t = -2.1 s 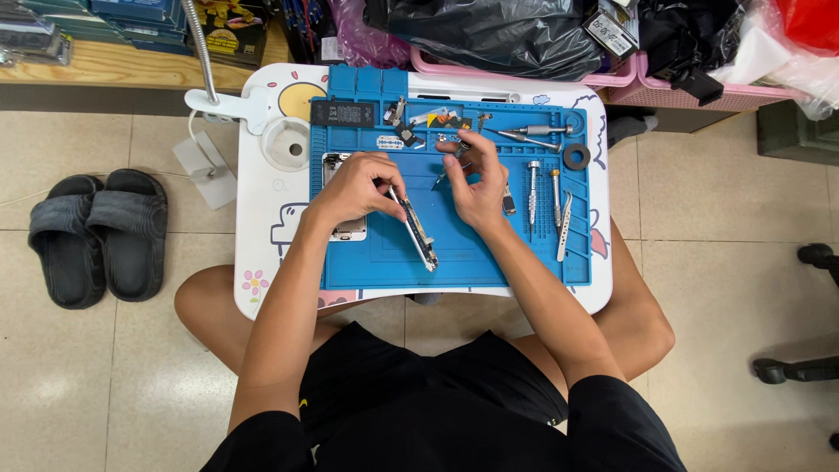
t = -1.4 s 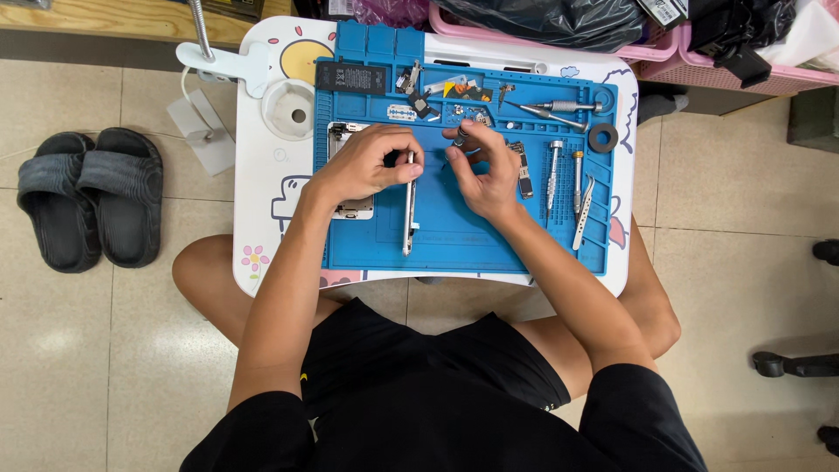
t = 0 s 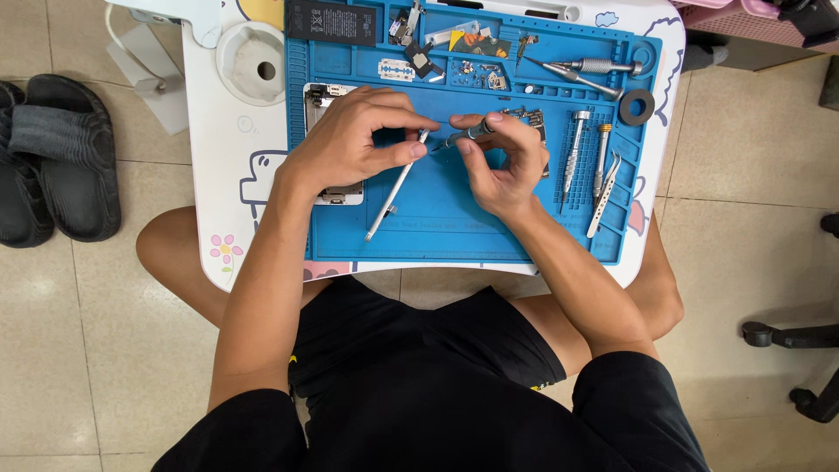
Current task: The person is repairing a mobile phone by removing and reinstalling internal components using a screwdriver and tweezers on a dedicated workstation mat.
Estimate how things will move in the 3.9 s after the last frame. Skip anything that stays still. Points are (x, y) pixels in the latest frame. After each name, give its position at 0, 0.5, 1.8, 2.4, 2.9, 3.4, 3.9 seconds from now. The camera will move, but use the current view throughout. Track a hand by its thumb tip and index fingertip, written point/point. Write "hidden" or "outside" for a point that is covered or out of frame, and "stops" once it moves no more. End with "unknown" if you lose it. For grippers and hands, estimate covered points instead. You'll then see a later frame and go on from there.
light blue precision screwdriver: (463, 135) (455, 141) (436, 142) (434, 145) stops
right hand: (463, 140)/(492, 120) (448, 151)/(470, 132) (424, 154)/(451, 139) (421, 163)/(441, 142) (419, 150)/(443, 136) (433, 145)/(442, 133) (424, 163)/(438, 143)

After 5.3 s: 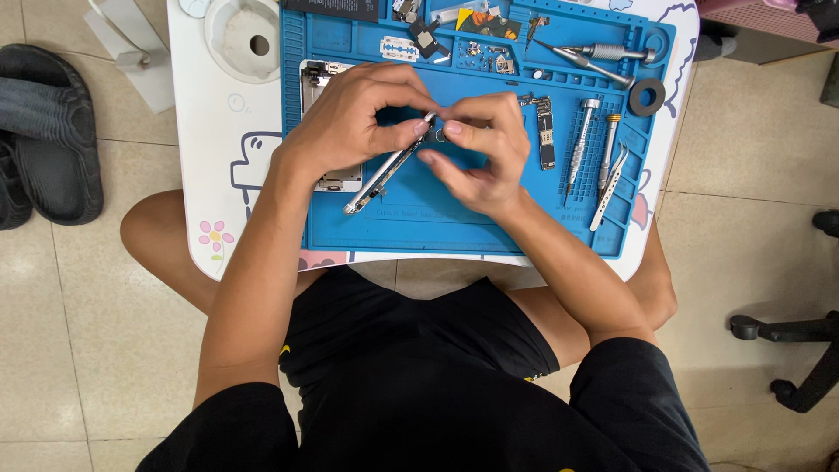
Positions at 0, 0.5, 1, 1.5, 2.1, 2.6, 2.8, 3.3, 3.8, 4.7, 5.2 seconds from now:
opened phone body with battery: (388, 167) (389, 166) (388, 165) (383, 157) (388, 160) (388, 164) (388, 164) (388, 164) (388, 164) (403, 164) (455, 128)
light blue precision screwdriver: (439, 134) (444, 128) (467, 119) (547, 55) (550, 61) (571, 53) (576, 54) (634, 41) (627, 45) (567, 65) (607, 40)
left hand: (429, 122)/(441, 116) (427, 123)/(440, 116) (425, 121)/(437, 115) (407, 102)/(431, 105) (425, 107)/(439, 116) (438, 106)/(444, 95) (473, 87)/(476, 37) (489, 60)/(481, 47) (465, 59)/(468, 48) (407, 192)/(403, 140) (430, 160)/(472, 97)
right hand: (422, 152)/(447, 130) (437, 132)/(461, 118) (467, 121)/(496, 102) (535, 58)/(579, 45) (539, 61)/(576, 37) (553, 54)/(594, 32) (555, 56)/(597, 34) (596, 46)/(646, 25) (594, 43)/(643, 23) (559, 61)/(600, 40) (591, 46)/(637, 27)

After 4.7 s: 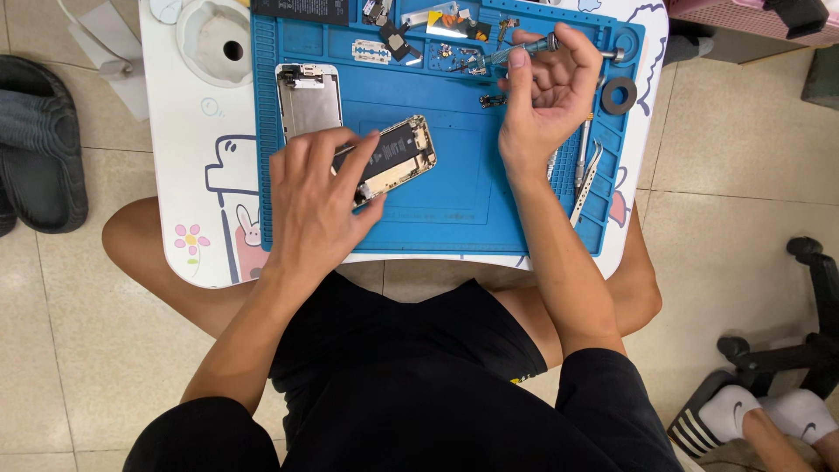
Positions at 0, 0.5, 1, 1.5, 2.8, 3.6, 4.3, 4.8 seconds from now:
opened phone body with battery: (378, 163) (428, 126) (425, 125) (422, 129) (421, 112) stops
light blue precision screwdriver: (513, 54) (537, 38) (527, 42) (524, 43) (484, 192) stops
curved metal tweezers: (586, 185) (586, 185) (586, 185) (586, 185) (586, 185) (585, 165) (589, 173) (479, 149)
left hand: (381, 189)/(373, 136) (404, 158)/(438, 92) (401, 133)/(425, 101) (387, 123)/(420, 103) (390, 124)/(413, 81) (395, 148)/(414, 80) stops
right hand: (521, 55)/(558, 34) (551, 40)/(593, 20) (535, 41)/(573, 23) (530, 42)/(566, 24) (548, 145)/(564, 131) (593, 170)/(593, 176) (583, 164)/(597, 155) (487, 154)/(482, 148)

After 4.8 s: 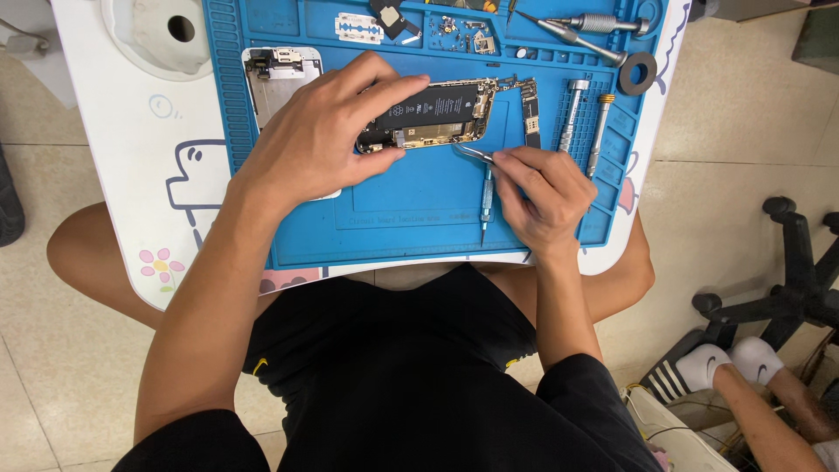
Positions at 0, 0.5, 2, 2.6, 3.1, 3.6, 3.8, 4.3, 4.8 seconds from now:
curved metal tweezers: (496, 161) (479, 165) (455, 164) (456, 163) (454, 161) (456, 164) (457, 168) (448, 167) (476, 151)

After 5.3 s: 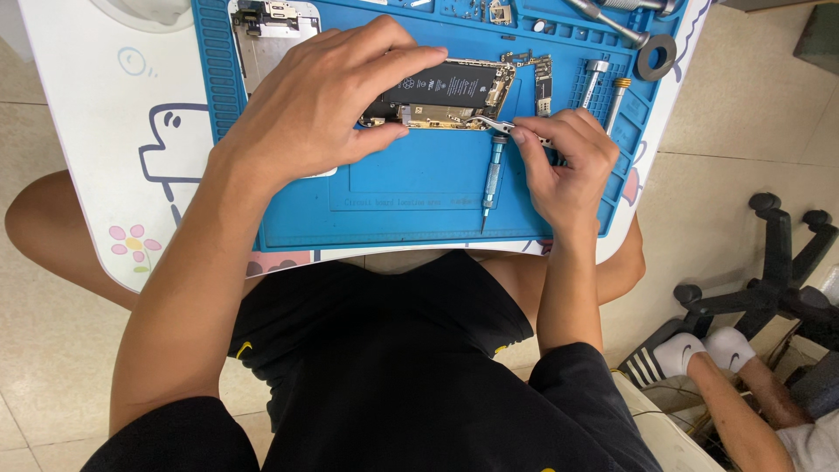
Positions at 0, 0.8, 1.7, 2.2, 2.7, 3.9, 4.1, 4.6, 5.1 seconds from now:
curved metal tweezers: (519, 132) (534, 143) (512, 147) (508, 148) (510, 145) (526, 137) (527, 134) (532, 124) (518, 117)
right hand: (517, 126)/(515, 122) (527, 144)/(536, 132) (507, 148)/(511, 143) (507, 146)/(507, 143) (510, 144)/(512, 143) (525, 139)/(524, 135) (528, 135)/(526, 130) (532, 126)/(533, 121) (522, 120)/(522, 114)

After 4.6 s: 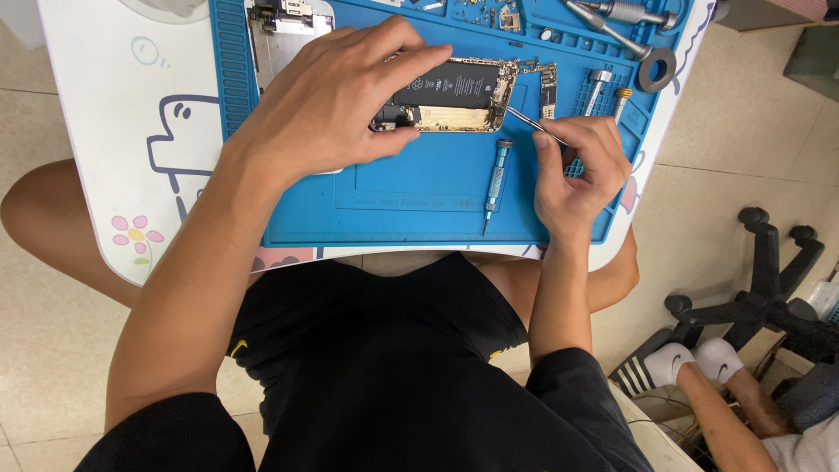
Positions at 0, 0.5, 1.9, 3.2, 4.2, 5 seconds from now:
opened phone body with battery: (439, 96) (442, 95) (453, 111) (449, 106) (450, 113) (436, 108)
light blue precision screwdriver: (497, 181) (497, 181) (497, 181) (497, 181) (548, 168) (474, 112)
curved metal tweezers: (540, 127) (529, 118) (570, 133) (634, 151) (622, 146) (622, 146)
left hand: (416, 133)/(441, 49) (415, 133)/(444, 50) (434, 119)/(446, 97) (412, 109)/(451, 91) (421, 118)/(455, 94) (410, 113)/(453, 84)
right hand: (540, 130)/(540, 124) (530, 123)/(530, 117) (550, 139)/(555, 128) (624, 170)/(625, 164) (551, 172)/(589, 143) (482, 113)/(516, 96)

